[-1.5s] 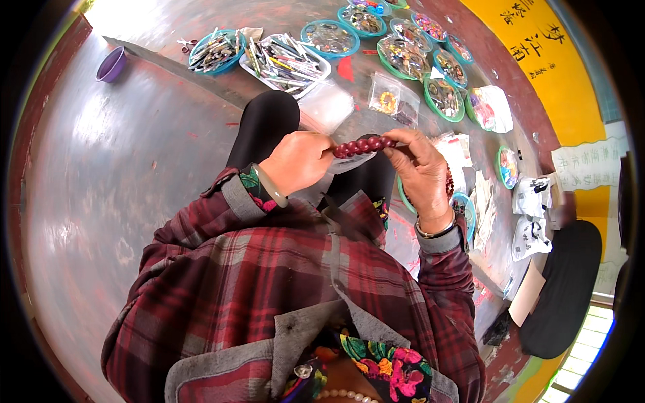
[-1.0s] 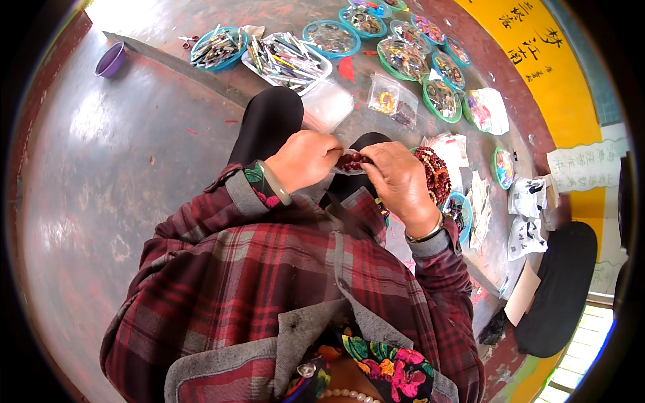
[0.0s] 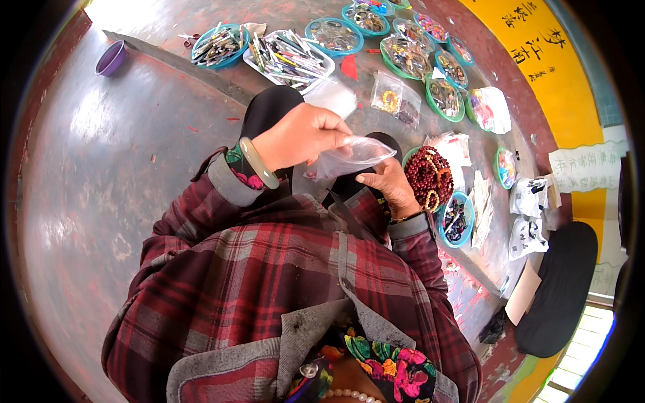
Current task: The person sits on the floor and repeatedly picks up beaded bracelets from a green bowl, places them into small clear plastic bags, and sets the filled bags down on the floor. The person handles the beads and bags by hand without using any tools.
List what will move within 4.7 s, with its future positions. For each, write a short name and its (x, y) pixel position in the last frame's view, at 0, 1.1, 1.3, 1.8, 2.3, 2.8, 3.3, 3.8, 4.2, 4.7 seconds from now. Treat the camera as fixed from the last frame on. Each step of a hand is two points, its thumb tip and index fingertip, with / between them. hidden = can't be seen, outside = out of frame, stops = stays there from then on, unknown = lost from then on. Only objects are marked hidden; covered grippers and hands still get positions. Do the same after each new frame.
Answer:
dark red bead bracelet: (328, 171) (347, 160) (351, 162) (349, 172) (360, 155) (364, 170) (352, 136) (413, 122) (424, 124) (407, 119)
clear plastic zip bag: (345, 160) (350, 148) (355, 150) (363, 147) (372, 134) (372, 136) (340, 118) (405, 106) (420, 119) (409, 113)
left hand: (346, 138)/(347, 145) (327, 144)/(332, 145) (329, 148)/(334, 149) (337, 152)/(342, 156) (339, 144)/(347, 145) (343, 164)/(353, 154) (336, 139)/(343, 135) (325, 132)/(331, 138) (330, 137)/(333, 144) (336, 138)/(338, 146)
right hand: (357, 177)/(356, 146) (371, 143)/(358, 140) (378, 142)/(368, 134) (397, 138)/(393, 132) (419, 134)/(410, 130) (423, 121)/(413, 113) (363, 140)/(359, 133) (422, 125)/(419, 119) (433, 125)/(431, 125) (417, 119)/(415, 119)

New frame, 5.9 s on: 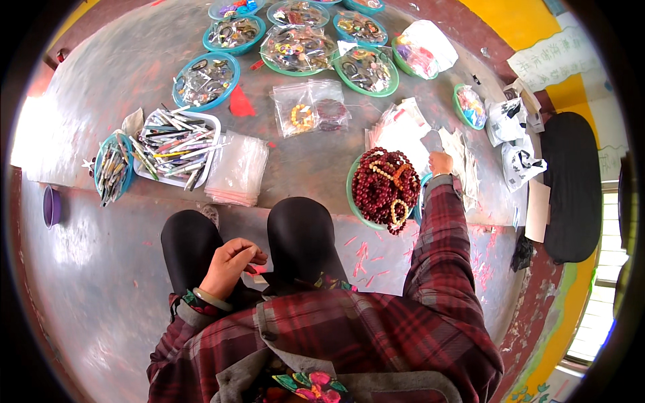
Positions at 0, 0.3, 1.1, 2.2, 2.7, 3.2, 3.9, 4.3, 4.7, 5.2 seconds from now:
clear plastic zip bag: hidden hidden (423, 155) (252, 245) (256, 288) (263, 300) (261, 278) (264, 279) (264, 281) (262, 288)
left hand: (252, 248)/(259, 253) (257, 245)/(263, 250) (263, 241)/(270, 246) (230, 263)/(242, 254) (239, 290)/(242, 282) (253, 303)/(256, 294) (198, 283)/(208, 277) (215, 280)/(227, 274) (208, 284)/(229, 272) (194, 274)/(212, 264)
right hand: (429, 153)/(430, 152) (420, 156)/(426, 153) (429, 144)/(430, 144) (281, 248)/(277, 235) (289, 299)/(280, 295) (279, 308)/(272, 297) (312, 256)/(299, 249) (299, 279)/(288, 275) (306, 269)/(289, 258) (301, 280)/(288, 262)

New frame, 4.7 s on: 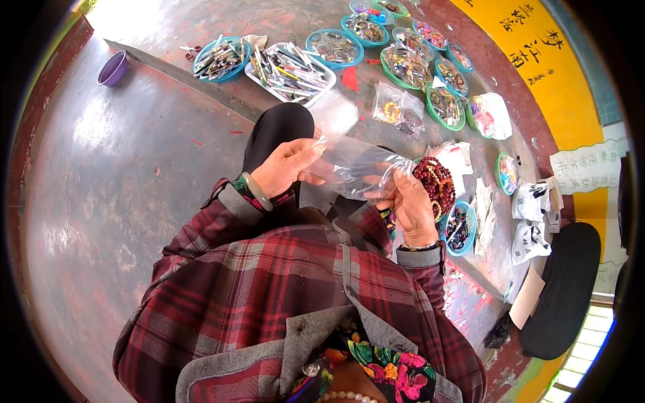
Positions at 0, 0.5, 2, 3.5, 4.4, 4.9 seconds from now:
clear plastic zip bag: (358, 169) (351, 175) (347, 171) (358, 171) (354, 184) (346, 190)
dark red bead bracelet: hidden hidden hidden (459, 198) (380, 172) (351, 183)
left hand: (315, 145)/(329, 152) (305, 134)/(320, 139) (340, 158)/(340, 153) (348, 160)/(348, 157) (346, 169)/(347, 166) (345, 171)/(347, 169)
right hand: (400, 169)/(379, 167) (393, 175)/(375, 171) (359, 195)/(357, 190) (462, 198)/(465, 199) (394, 178)/(395, 165) (361, 189)/(356, 176)

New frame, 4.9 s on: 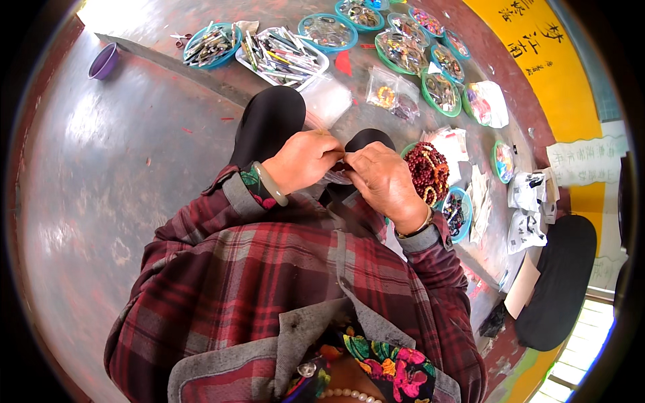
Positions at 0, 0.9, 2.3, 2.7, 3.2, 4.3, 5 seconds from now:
clear plastic zip bag: (338, 173) (340, 137) (349, 116) (376, 101) (373, 116) stops
dark red bead bracelet: (343, 166) (333, 170) (353, 139) (377, 120) (370, 130) stops
left hand: (336, 154)/(339, 152) (310, 85)/(332, 96) (314, 78)/(321, 82) (319, 55)/(326, 60) (326, 69)/(332, 74) (327, 72)/(326, 82) (340, 83)/(345, 90)
right hand: (354, 173)/(349, 159) (348, 162)/(342, 147) (369, 140)/(366, 132) (389, 122)/(389, 117) (378, 135)/(377, 135) (460, 190)/(459, 190) (432, 150)/(437, 159)

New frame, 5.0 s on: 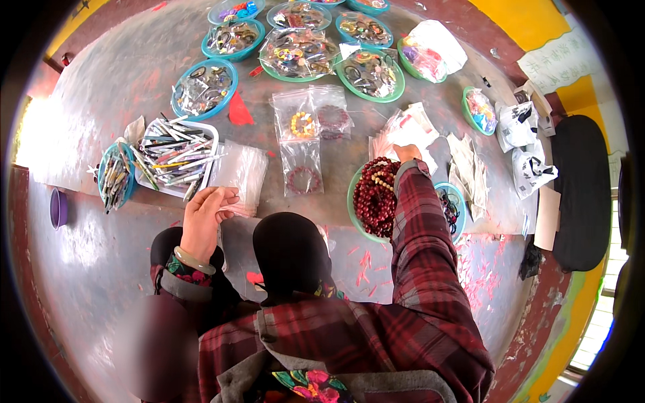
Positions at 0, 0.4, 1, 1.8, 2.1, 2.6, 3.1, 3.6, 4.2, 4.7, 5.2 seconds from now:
clear plastic zip bag: (415, 144) (417, 141) (373, 146) (208, 287) (214, 288) (227, 289) (231, 288) (220, 284) (245, 288) (247, 285) (243, 278)
left hand: (217, 190)/(229, 191) (222, 192)/(232, 193) (228, 205)/(239, 205) (212, 295)/(222, 293) (222, 297)/(230, 297) (225, 294)/(231, 296) (227, 294)/(230, 297) (217, 287)/(201, 271) (223, 291)/(224, 282) (229, 286)/(229, 276) (225, 279)/(226, 272)
right hand: (393, 146)/(403, 151) (406, 155)/(409, 153) (367, 178)/(363, 180) (229, 303)/(229, 289) (232, 306)/(232, 294) (240, 290)/(241, 290) (239, 292)/(245, 285) (244, 298)/(241, 294) (271, 277)/(261, 270) (271, 274)/(264, 269) (378, 210)/(382, 207)

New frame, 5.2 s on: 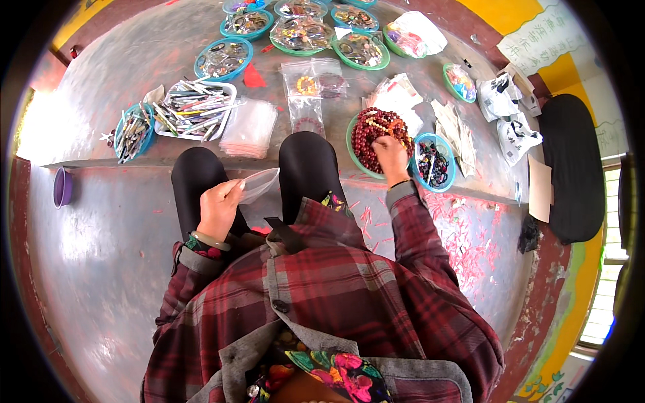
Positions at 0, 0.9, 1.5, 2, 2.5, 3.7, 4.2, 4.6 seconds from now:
clear plastic zip bag: (257, 185) (261, 183) (269, 195) (267, 203) (269, 203) (255, 184) (264, 159) (268, 170)
dark red bead bracelet: hidden (428, 139) (287, 174) (266, 195) (266, 199) (264, 204) (268, 184) (269, 183)
left hand: (241, 183)/(241, 182) (247, 182)/(246, 181) (254, 192)/(256, 191) (255, 200)/(259, 196) (255, 202)/(260, 198) (204, 161)/(227, 161) (243, 181)/(240, 177) (250, 185)/(254, 178)
right hand: (373, 143)/(377, 142) (432, 132)/(433, 129) (307, 168)/(298, 153) (276, 193)/(268, 180) (278, 198)/(268, 191) (277, 182)/(270, 178) (287, 158)/(276, 154) (282, 171)/(275, 159)

